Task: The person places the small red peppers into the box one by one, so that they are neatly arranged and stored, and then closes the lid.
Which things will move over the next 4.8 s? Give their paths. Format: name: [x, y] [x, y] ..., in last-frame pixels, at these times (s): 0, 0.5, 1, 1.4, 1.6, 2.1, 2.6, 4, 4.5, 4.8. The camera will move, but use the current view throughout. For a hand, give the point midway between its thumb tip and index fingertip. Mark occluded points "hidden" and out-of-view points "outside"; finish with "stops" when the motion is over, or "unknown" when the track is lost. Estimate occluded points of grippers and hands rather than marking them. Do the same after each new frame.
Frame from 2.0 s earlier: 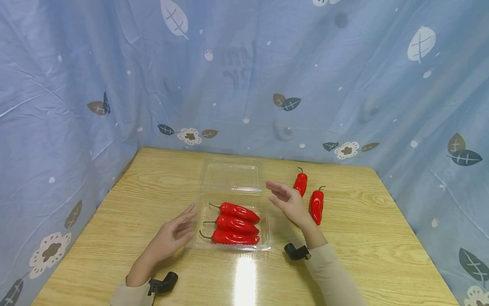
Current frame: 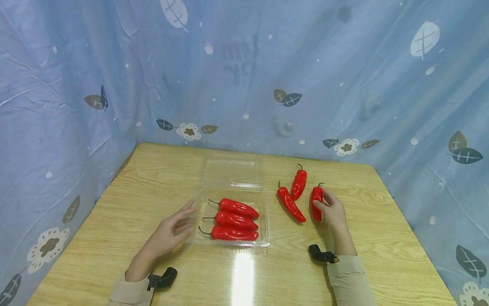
small red pepper: [316, 204] [320, 200] [321, 199] [320, 197] [320, 196] [315, 195] [307, 195] [267, 202] [255, 205] [248, 210]
right hand: [321, 195] [321, 198] [324, 199] [323, 196] [323, 195] [316, 190] [308, 190] [269, 199] [256, 204] [249, 208]

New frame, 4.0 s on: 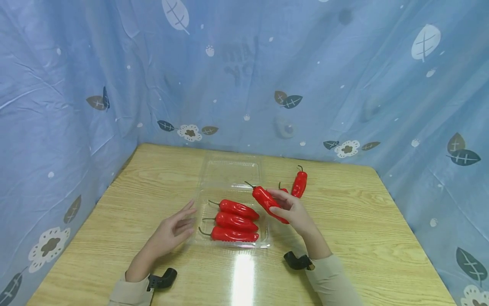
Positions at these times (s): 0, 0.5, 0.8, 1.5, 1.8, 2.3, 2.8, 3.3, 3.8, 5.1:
small red pepper: [267, 202] [255, 205] [248, 210] [232, 226] [232, 230] [231, 232] [232, 229] stops
right hand: [270, 200] [256, 205] [249, 209] [231, 225] [229, 228] [228, 231] [228, 228] [227, 228] [227, 227] [279, 198]

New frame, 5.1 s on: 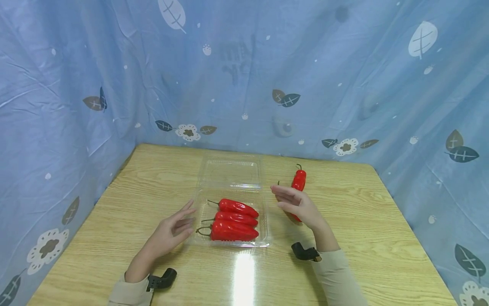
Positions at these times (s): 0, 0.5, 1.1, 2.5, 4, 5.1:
small curved red pepper: [291, 213] [291, 213] [291, 213] [289, 201] [289, 198] [281, 195]
right hand: [277, 197] [290, 197] [293, 200] [290, 203] [294, 198] [287, 196]

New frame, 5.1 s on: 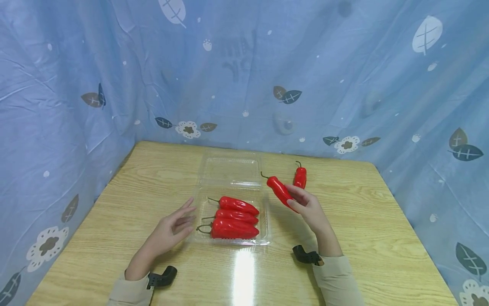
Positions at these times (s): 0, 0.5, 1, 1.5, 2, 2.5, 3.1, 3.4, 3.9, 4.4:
small curved red pepper: [282, 194] [267, 197] [247, 198] [237, 208] stops
right hand: [287, 194] [272, 199] [252, 199] [239, 208] [238, 213] [237, 213] [238, 206] [245, 198] [266, 189] [289, 182]

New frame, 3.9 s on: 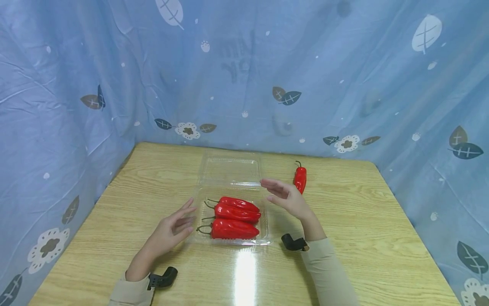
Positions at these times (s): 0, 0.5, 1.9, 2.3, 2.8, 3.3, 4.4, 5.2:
small red pepper: [300, 181] [300, 181] [301, 181] [302, 181] [303, 180] [301, 179] [278, 176] [254, 185]
right hand: [266, 190] [289, 182] [303, 179] [305, 180] [307, 181] [304, 178] [280, 174] [257, 188]

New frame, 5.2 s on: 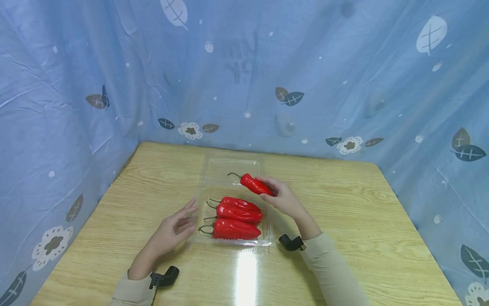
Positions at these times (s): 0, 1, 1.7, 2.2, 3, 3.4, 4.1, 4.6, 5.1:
small red pepper: [257, 186] [242, 200] stops
right hand: [259, 188] [242, 201] [241, 202] [241, 199] [254, 190] [263, 185] [270, 176] [269, 174] [266, 173]

